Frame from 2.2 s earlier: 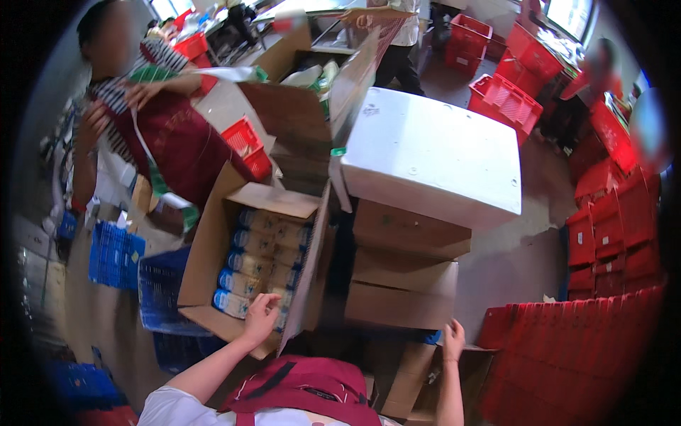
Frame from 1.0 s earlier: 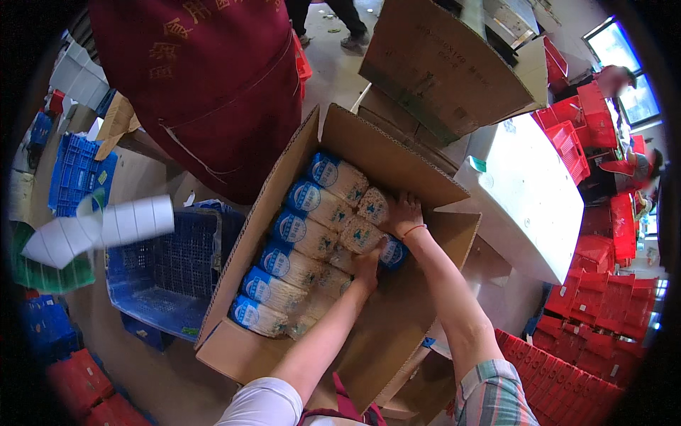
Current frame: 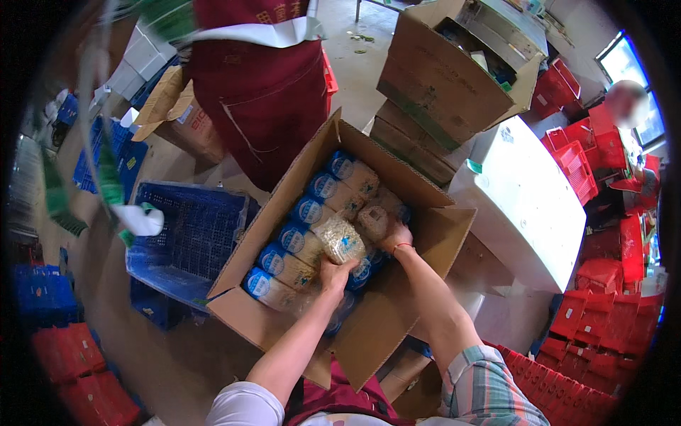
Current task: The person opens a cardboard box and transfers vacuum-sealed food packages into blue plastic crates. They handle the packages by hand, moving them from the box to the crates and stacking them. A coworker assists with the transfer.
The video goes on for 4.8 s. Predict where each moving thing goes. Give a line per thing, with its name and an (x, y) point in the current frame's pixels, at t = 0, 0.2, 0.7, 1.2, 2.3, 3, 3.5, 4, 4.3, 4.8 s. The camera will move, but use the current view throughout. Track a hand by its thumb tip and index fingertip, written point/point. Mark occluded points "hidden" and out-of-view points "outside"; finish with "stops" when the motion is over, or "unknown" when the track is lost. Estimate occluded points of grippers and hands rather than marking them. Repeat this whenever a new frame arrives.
pair of mushroom packs: (358, 234) (342, 239) (310, 315) (279, 352) (242, 384) (153, 323) (145, 309) (164, 253) (213, 260) (241, 275)
left hand: (353, 261)/(334, 249) (338, 267)/(317, 242) (286, 342)/(268, 292) (264, 380)/(224, 325) (187, 360)/(209, 351) (146, 344)/(139, 306) (144, 333)/(132, 298) (148, 241)/(152, 236) (203, 242)/(207, 244) (233, 263)/(227, 259)
right hand: (369, 245)/(385, 214) (372, 254)/(380, 223) (342, 347)/(336, 290) (310, 366)/(303, 320) (280, 392)/(270, 343) (186, 342)/(194, 305) (176, 331)/(182, 293) (182, 265)/(207, 247) (223, 263)/(242, 259) (247, 279)/(265, 275)

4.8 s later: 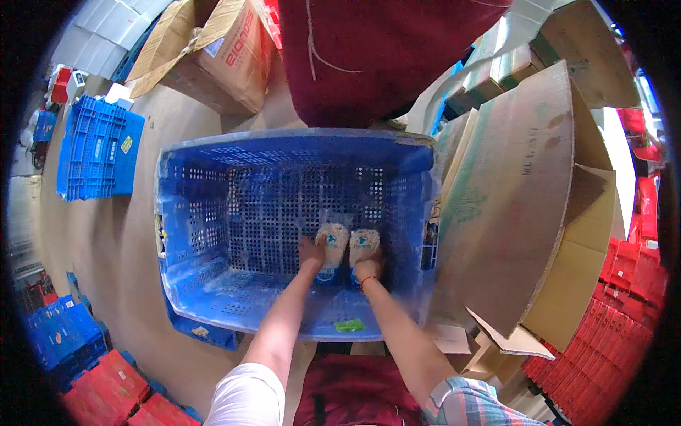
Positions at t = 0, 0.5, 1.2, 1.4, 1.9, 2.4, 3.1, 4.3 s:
pair of mushroom packs: (347, 251) (399, 260) stops
bunch of three mushroom packs: hidden (506, 250) (450, 233) (443, 235) (442, 234) (459, 247) (531, 268) (494, 339)
left hand: (325, 237)/(309, 233) (307, 241)/(302, 235) (483, 201)/(474, 183) (476, 198)/(462, 174) (476, 204)/(457, 182) (468, 241)/(455, 204) (530, 280)/(539, 219) (474, 407)/(459, 402)
right hand: (355, 255)/(375, 244) (365, 401)/(345, 376) (435, 256)/(421, 259) (441, 257)/(424, 260) (425, 264)/(418, 264) (455, 277)/(465, 277) (530, 311)/(553, 295) (508, 368)/(546, 314)

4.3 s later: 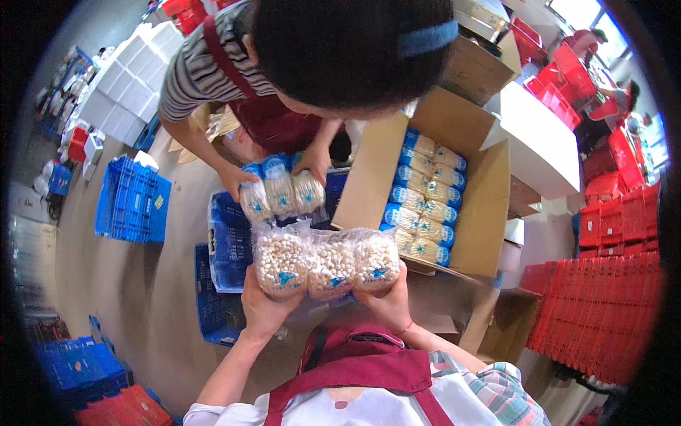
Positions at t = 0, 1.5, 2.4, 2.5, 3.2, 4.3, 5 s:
bunch of three mushroom packs: (329, 263) (288, 262) (295, 261) (292, 261) hidden hidden hidden
left hand: (304, 291)/(273, 264) (272, 257)/(263, 255) (282, 268)/(277, 264) (281, 265)/(276, 261) (429, 241)/(434, 235) (420, 267)/(420, 265) (438, 246)/(410, 223)
right hand: (357, 291)/(387, 255) (305, 259)/(326, 254) (315, 289)/(312, 279) (318, 290)/(316, 279) (408, 294)/(409, 289) (437, 212)/(451, 221) (422, 275)/(438, 252)

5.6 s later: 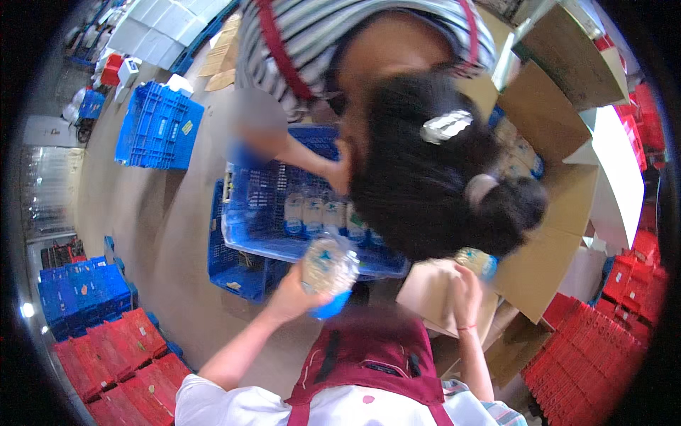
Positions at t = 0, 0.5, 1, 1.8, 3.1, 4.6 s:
single mushroom pack: (329, 274) (269, 200) (276, 207) hidden hidden (266, 209)
pair of mushroom packs: hidden hidden hidden (458, 241) (456, 248) (298, 170)
left hand: (330, 295)/(315, 256) (286, 214)/(265, 201) (290, 213)/(270, 207) (409, 287)/(415, 283) (483, 227)/(451, 218) (297, 179)/(280, 167)
right hand: (457, 280)/(459, 268) (457, 287)/(463, 289) (477, 300)/(481, 291) (473, 253)/(466, 254) (475, 246)/(461, 239) (311, 171)/(311, 155)

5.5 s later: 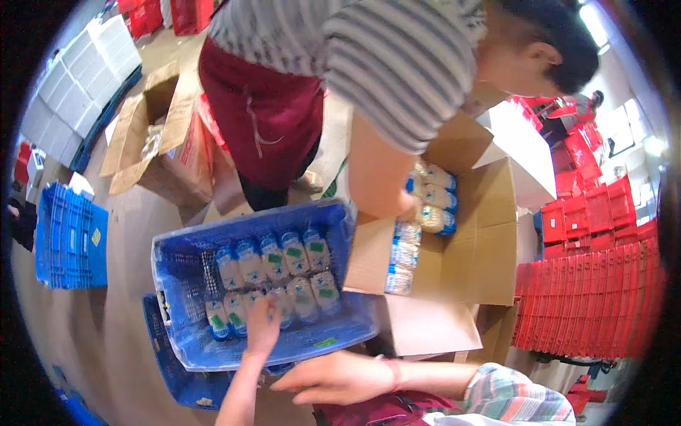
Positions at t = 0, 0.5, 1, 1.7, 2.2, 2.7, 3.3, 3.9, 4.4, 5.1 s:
single mushroom pack: (435, 219) (432, 222) (429, 224) (409, 307) (244, 336) (209, 272) (204, 275) hidden hidden hidden
pair of mushroom packs: (439, 187) (439, 187) (439, 187) (439, 187) (439, 187) (439, 187) (439, 187) (439, 187) (427, 190) (424, 206)
left hand: (276, 311)/(274, 300) (332, 356)/(332, 350) (361, 356)/(358, 351) (334, 373)/(329, 364) (243, 340)/(227, 321) (209, 277)/(199, 269) (226, 291)/(222, 277) (391, 351)/(395, 344) (439, 255)/(430, 253) (431, 219)/(415, 224)
right hand: (303, 402)/(280, 385) (431, 218)/(423, 224) (439, 217)/(428, 221) (408, 286)/(393, 289) (279, 353)/(280, 326) (344, 347)/(342, 339) (333, 365)/(330, 355) (421, 285)/(419, 275) (431, 190)/(434, 179) (428, 214)/(427, 196)

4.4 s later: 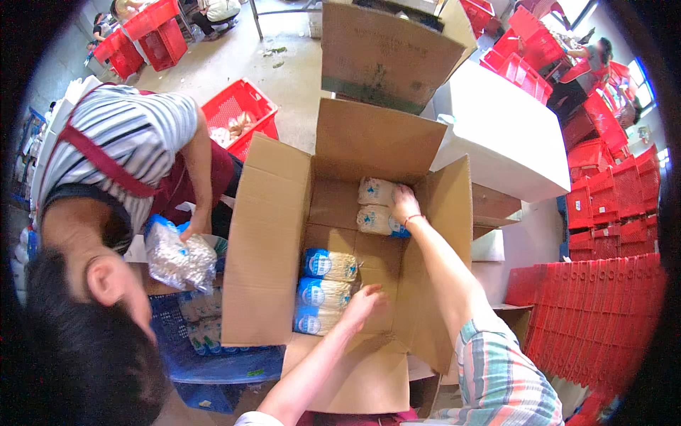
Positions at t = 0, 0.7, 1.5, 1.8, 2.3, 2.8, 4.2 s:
pair of mushroom packs: (381, 207) (373, 230) (331, 349) (272, 382) (223, 390) (199, 370) hidden
left hand: (382, 293)/(379, 286) (383, 244)/(373, 246) (318, 371)/(282, 343) (272, 399)/(238, 375) (238, 411)/(206, 390) (197, 385)/(191, 374) (252, 339)/(251, 332)
right hand: (389, 204)/(394, 189) (380, 237)/(388, 211) (335, 369)/(365, 329) (286, 395)/(310, 367) (244, 401)/(257, 375) (212, 368)/(231, 354) (340, 310)/(337, 313)

